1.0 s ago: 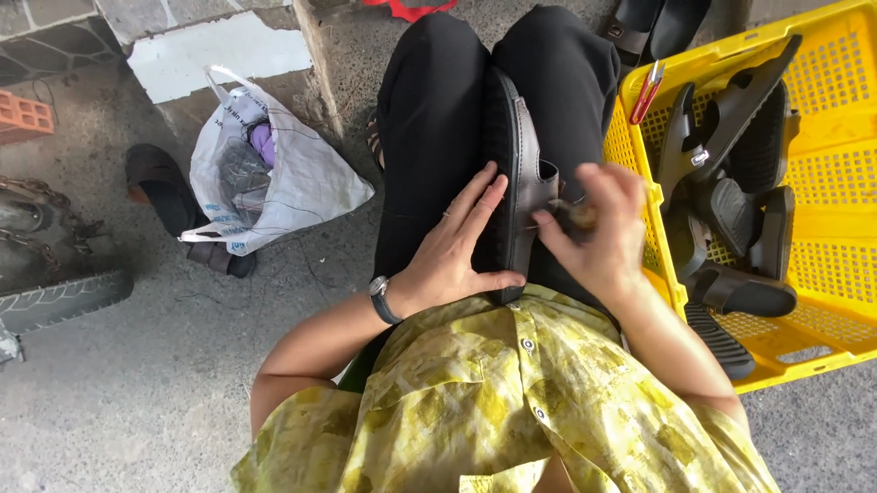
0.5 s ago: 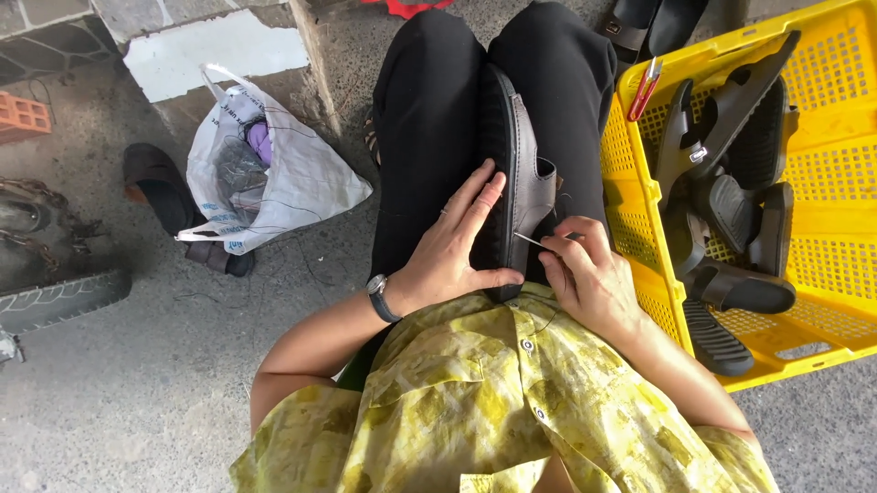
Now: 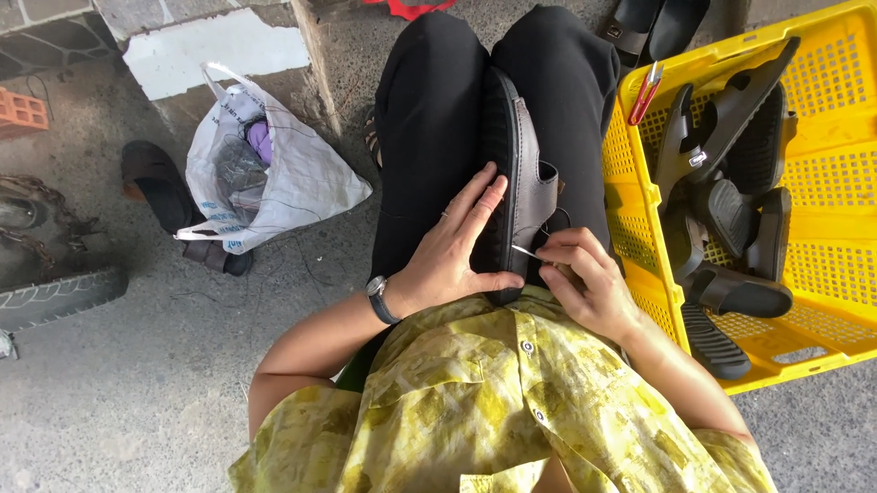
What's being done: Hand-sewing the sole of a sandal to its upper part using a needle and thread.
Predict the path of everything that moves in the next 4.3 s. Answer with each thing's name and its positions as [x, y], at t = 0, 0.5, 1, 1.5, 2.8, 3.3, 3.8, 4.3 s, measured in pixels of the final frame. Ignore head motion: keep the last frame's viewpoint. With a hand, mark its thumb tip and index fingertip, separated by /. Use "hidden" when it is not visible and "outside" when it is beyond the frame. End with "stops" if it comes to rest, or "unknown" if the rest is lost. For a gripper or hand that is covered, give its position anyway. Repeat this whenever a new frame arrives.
sewing awl with metal needle: [539, 257] [552, 245] [539, 249] hidden [533, 235] [533, 244] [528, 240] [527, 239]
left hand: [526, 286]/[506, 175] [527, 284]/[507, 175] [526, 282]/[507, 175] [505, 252]/[498, 187] [511, 262]/[503, 196] [512, 271]/[506, 204] [514, 267]/[509, 200] [483, 256]/[500, 250]
right hand: [542, 267]/[536, 249] [554, 258]/[553, 240] [541, 261]/[536, 247] unknown

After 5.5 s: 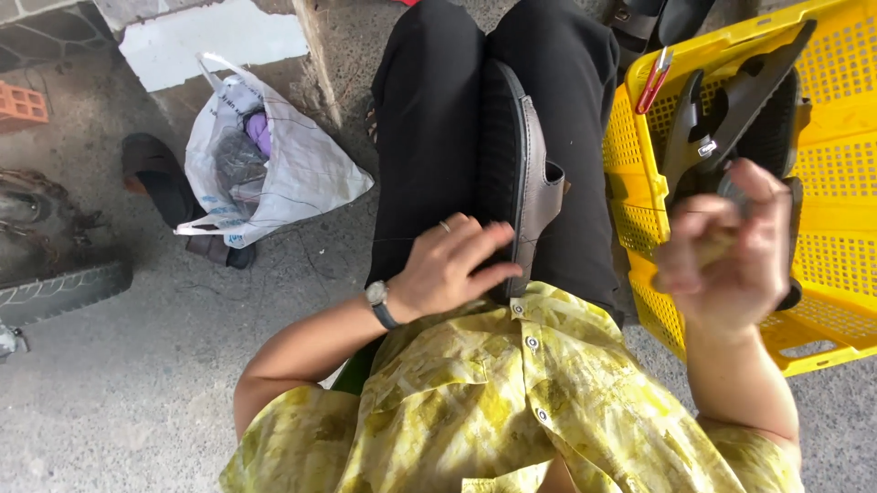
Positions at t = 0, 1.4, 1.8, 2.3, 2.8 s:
sewing awl with metal needle: [696, 256] [554, 230] [545, 231] [538, 234] [565, 241]
thin black thread: [582, 241] [617, 255] [610, 256] [602, 257] [618, 273]
left hand: [522, 273]/[510, 236] [505, 233]/[499, 170] [520, 254]/[518, 182] [493, 248]/[511, 243] [521, 249]/[505, 204]
right hand: [766, 231]/[756, 187] [570, 239]/[534, 218] [558, 246]/[535, 225] [538, 243]/[535, 223] [569, 244]/[542, 224]

